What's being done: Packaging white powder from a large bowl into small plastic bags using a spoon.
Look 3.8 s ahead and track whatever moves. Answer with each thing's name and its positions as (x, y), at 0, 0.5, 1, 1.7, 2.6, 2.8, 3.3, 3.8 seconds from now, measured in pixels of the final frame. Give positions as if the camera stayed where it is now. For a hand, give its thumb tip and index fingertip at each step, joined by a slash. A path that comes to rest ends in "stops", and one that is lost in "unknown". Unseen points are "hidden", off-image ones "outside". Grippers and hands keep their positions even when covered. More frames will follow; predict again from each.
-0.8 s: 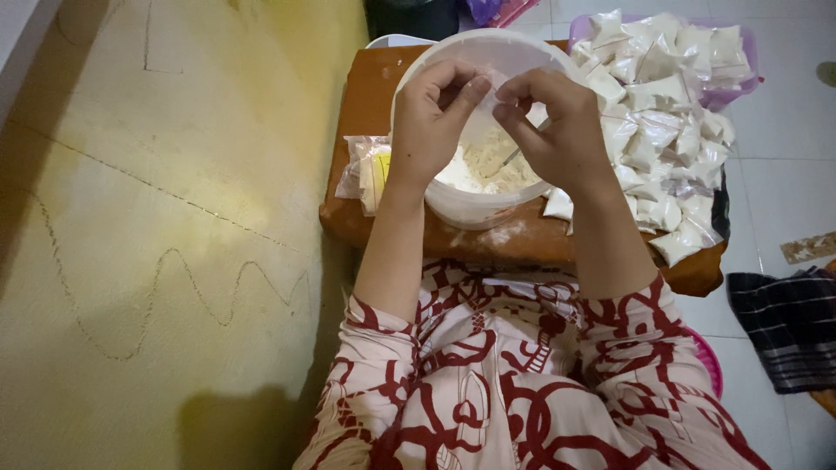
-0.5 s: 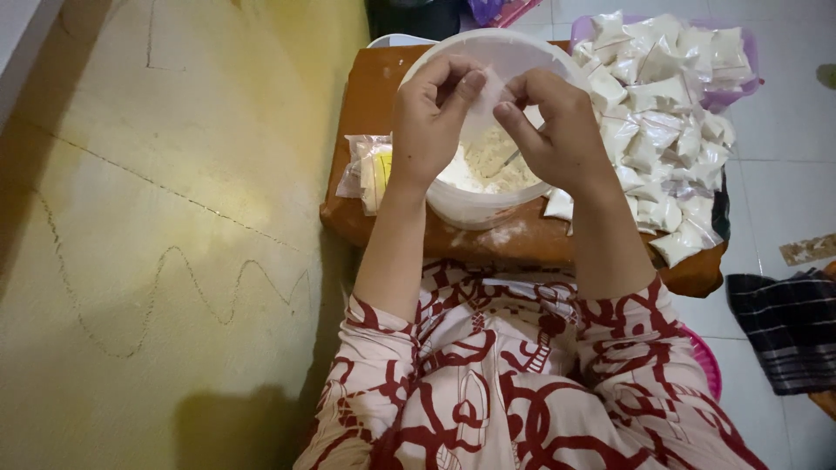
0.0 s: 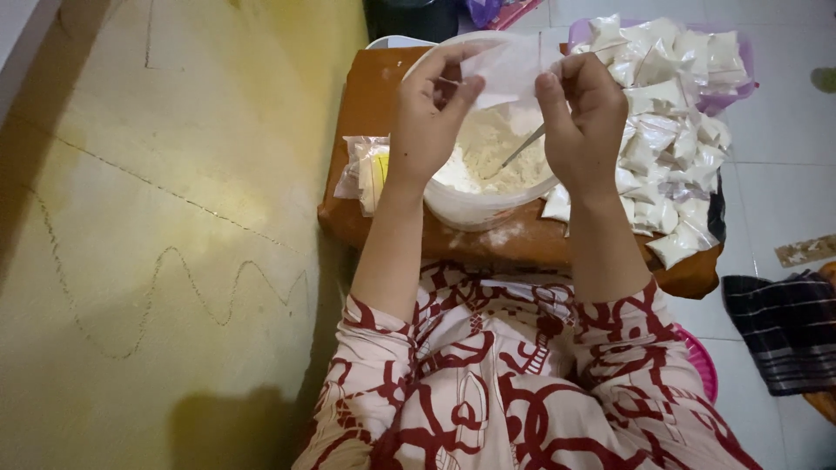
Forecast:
small clear plastic bag: (503, 72) (496, 89) (486, 104) (486, 113) (491, 111) (490, 108) (479, 102) (480, 100)
metal spoon: (522, 148) (522, 148) (522, 148) (522, 148) (522, 148) (522, 148) (510, 167) (507, 151)
left hand: (487, 81)/(481, 52) (528, 133)/(501, 32) (511, 118)/(490, 77) (506, 137)/(490, 92) (511, 137)/(490, 91) (516, 128)/(486, 88) (507, 121)/(473, 82) (507, 120)/(474, 78)
right hand: (541, 78)/(547, 89) (516, 104)/(518, 104) (506, 114)/(502, 116) (495, 128)/(497, 130) (495, 142)/(507, 131) (530, 95)/(522, 92) (536, 144)/(536, 151) (539, 134)/(547, 134)

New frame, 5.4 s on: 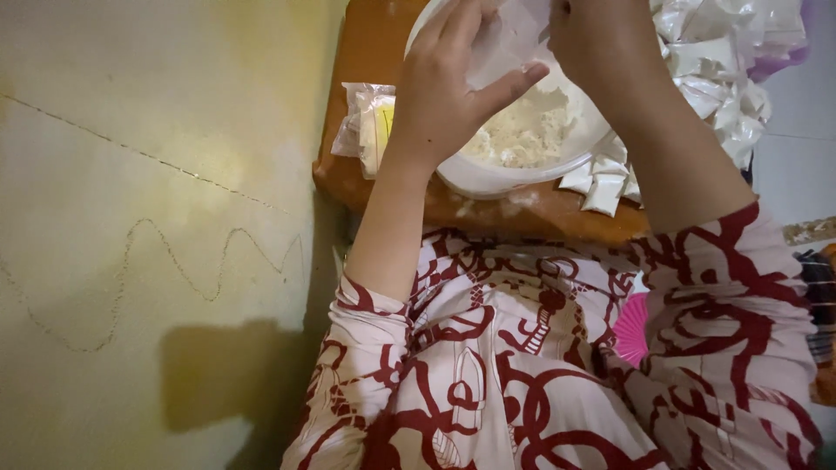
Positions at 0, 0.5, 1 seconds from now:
metal spoon: hidden (559, 22) (591, 20)

